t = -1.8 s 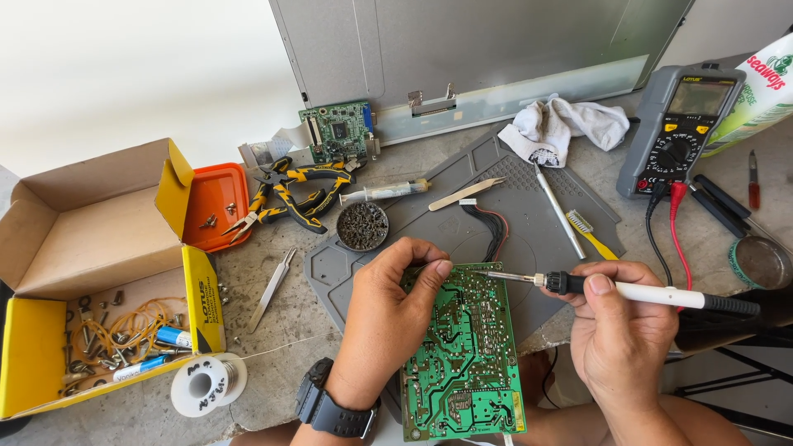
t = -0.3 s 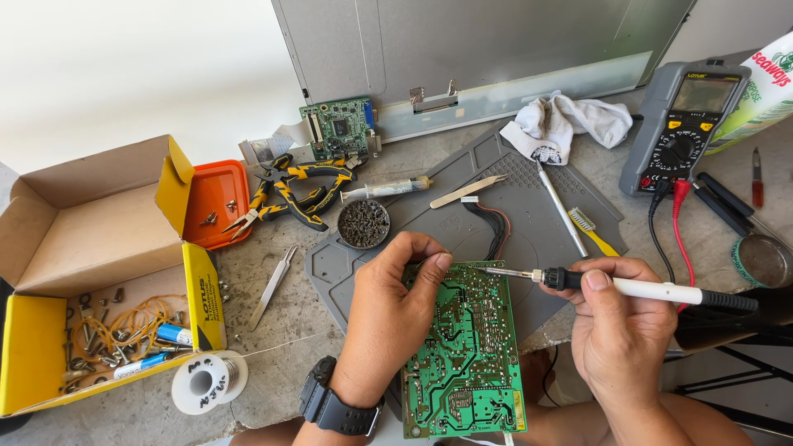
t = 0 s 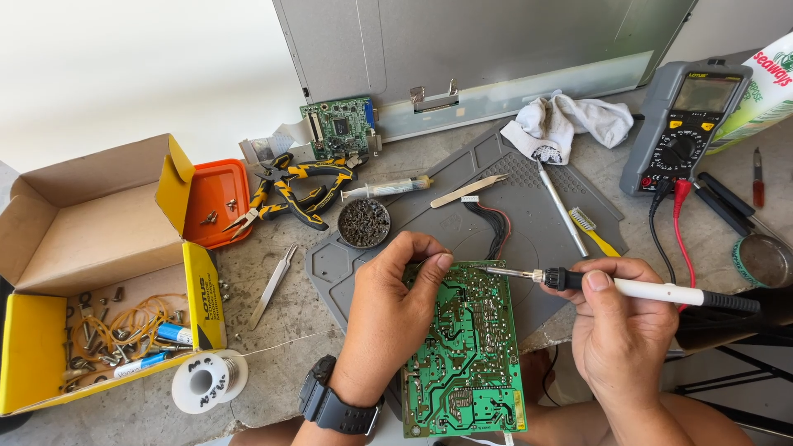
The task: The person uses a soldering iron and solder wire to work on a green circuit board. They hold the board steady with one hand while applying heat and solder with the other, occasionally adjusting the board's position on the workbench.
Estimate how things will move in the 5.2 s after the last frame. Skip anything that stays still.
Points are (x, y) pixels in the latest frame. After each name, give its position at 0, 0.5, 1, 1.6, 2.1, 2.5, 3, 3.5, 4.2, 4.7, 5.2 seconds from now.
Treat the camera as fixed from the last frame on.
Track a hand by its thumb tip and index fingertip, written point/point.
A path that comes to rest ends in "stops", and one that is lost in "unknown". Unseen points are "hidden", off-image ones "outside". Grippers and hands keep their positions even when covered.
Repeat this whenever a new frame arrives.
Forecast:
thin solder wire: (297, 339) (297, 338) (298, 338) (297, 339) (297, 339) (297, 339) (299, 339) (299, 339) (343, 305) (355, 283) (251, 344)
left hand: (445, 257)/(443, 263) (445, 259)/(444, 263) (445, 258)/(443, 263) (444, 258)/(445, 262) (445, 258)/(445, 263) (446, 260)/(445, 264) (452, 263)/(448, 266) (452, 262)/(449, 267) (325, 226)/(322, 231) (343, 227)/(338, 234) (349, 232)/(345, 237)
right hand: (595, 276)/(588, 273) (594, 276)/(589, 273) (595, 275)/(588, 274) (595, 276)/(588, 273) (595, 275)/(588, 272) (610, 274)/(604, 271) (602, 278)/(599, 276) (601, 277)/(595, 274) (608, 273)/(605, 268) stops

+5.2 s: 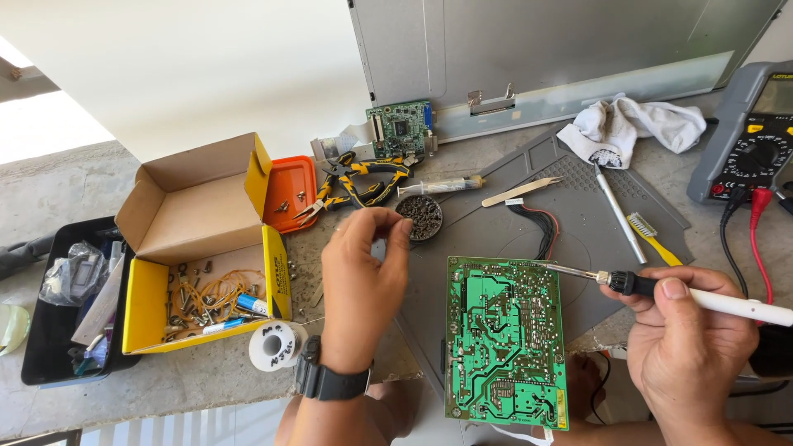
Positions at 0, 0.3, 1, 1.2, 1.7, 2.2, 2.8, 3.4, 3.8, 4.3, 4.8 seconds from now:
thin solder wire: (315, 320) (355, 316) stops
left hand: (405, 226)/(400, 231) (496, 261)/(493, 262) (506, 257)/(503, 259) stops

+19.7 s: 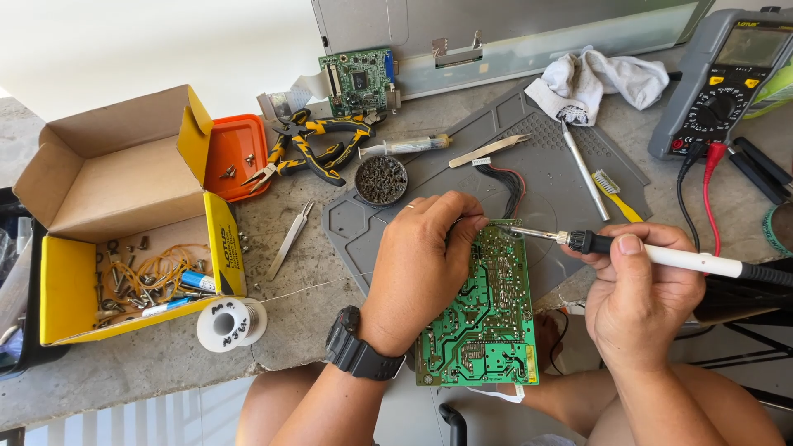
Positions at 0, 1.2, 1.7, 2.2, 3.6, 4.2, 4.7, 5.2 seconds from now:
white and black soldering iron: (652, 254) (646, 258) (642, 261) (643, 264) (638, 264) (637, 263) (639, 266) (649, 268)
right hand: (627, 236)/(623, 237) (619, 243)/(614, 241) (613, 244)/(608, 243) (615, 247)/(609, 246) (606, 248)/(604, 244) (606, 247)/(602, 245) (607, 251)/(603, 245) (619, 253)/(618, 242)

